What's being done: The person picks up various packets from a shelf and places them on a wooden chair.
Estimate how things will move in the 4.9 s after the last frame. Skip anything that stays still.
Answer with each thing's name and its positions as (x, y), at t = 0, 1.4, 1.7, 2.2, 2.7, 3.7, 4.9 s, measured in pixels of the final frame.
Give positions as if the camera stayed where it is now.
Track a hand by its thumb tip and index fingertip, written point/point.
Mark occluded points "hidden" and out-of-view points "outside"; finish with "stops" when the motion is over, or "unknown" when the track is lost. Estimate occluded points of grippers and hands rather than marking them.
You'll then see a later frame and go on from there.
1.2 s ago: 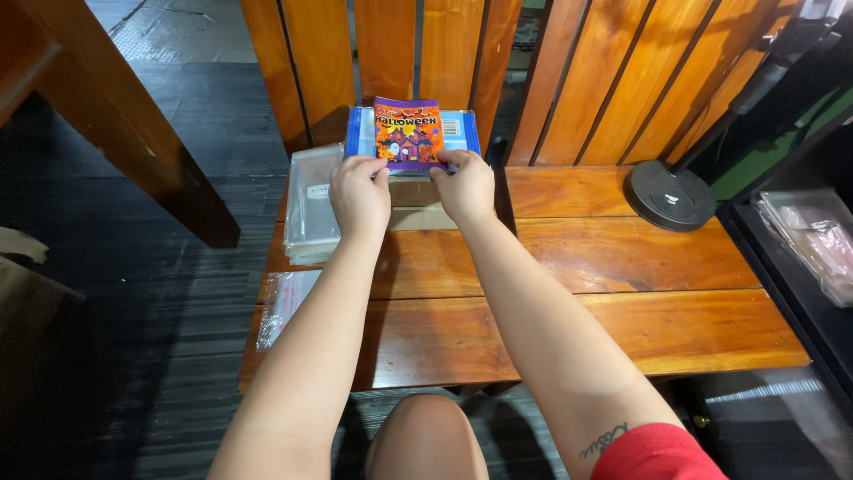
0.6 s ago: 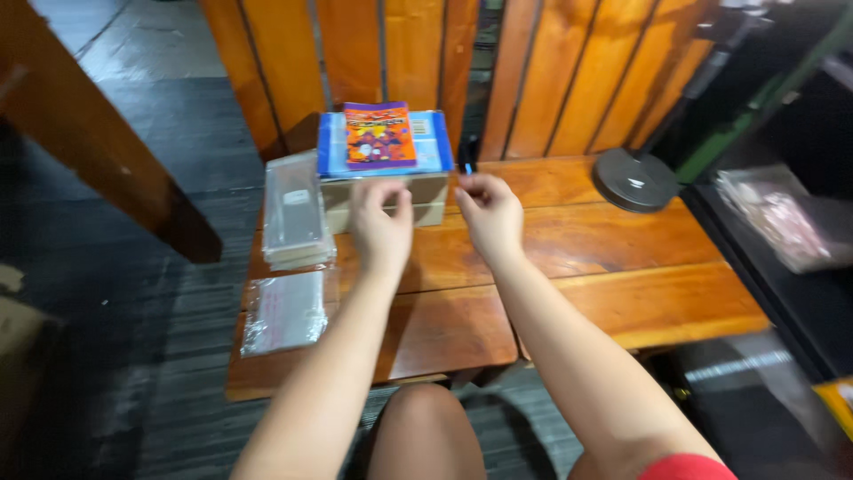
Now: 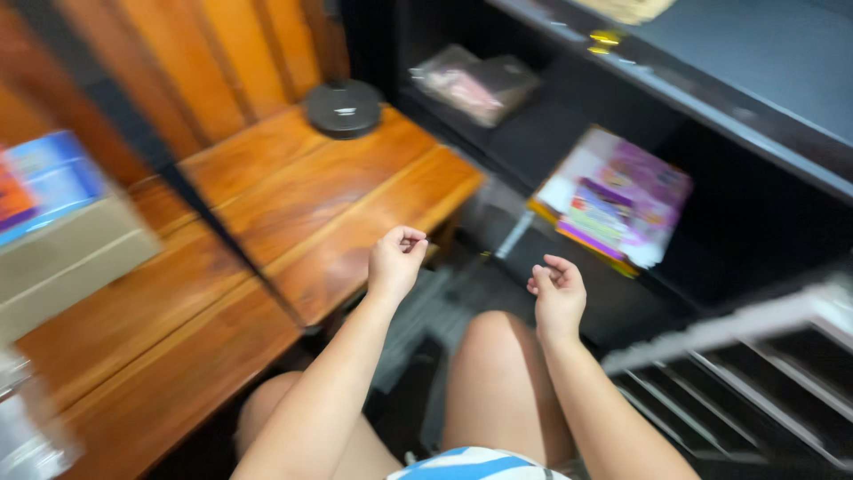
purple Trick or Treat packet: (596, 217) (604, 221) (599, 232) (585, 241) (511, 213) outside outside
left hand: (422, 244)/(422, 238) (568, 240)/(555, 229) (565, 247)/(551, 233) (548, 264)/(542, 249) (475, 248)/(467, 236) (25, 250)/outside outside
right hand: (538, 268)/(546, 260) (618, 263)/(624, 261) (608, 273)/(616, 269) (596, 283)/(605, 277) (533, 262)/(541, 251) (90, 199)/(90, 185) (47, 205)/(38, 189)

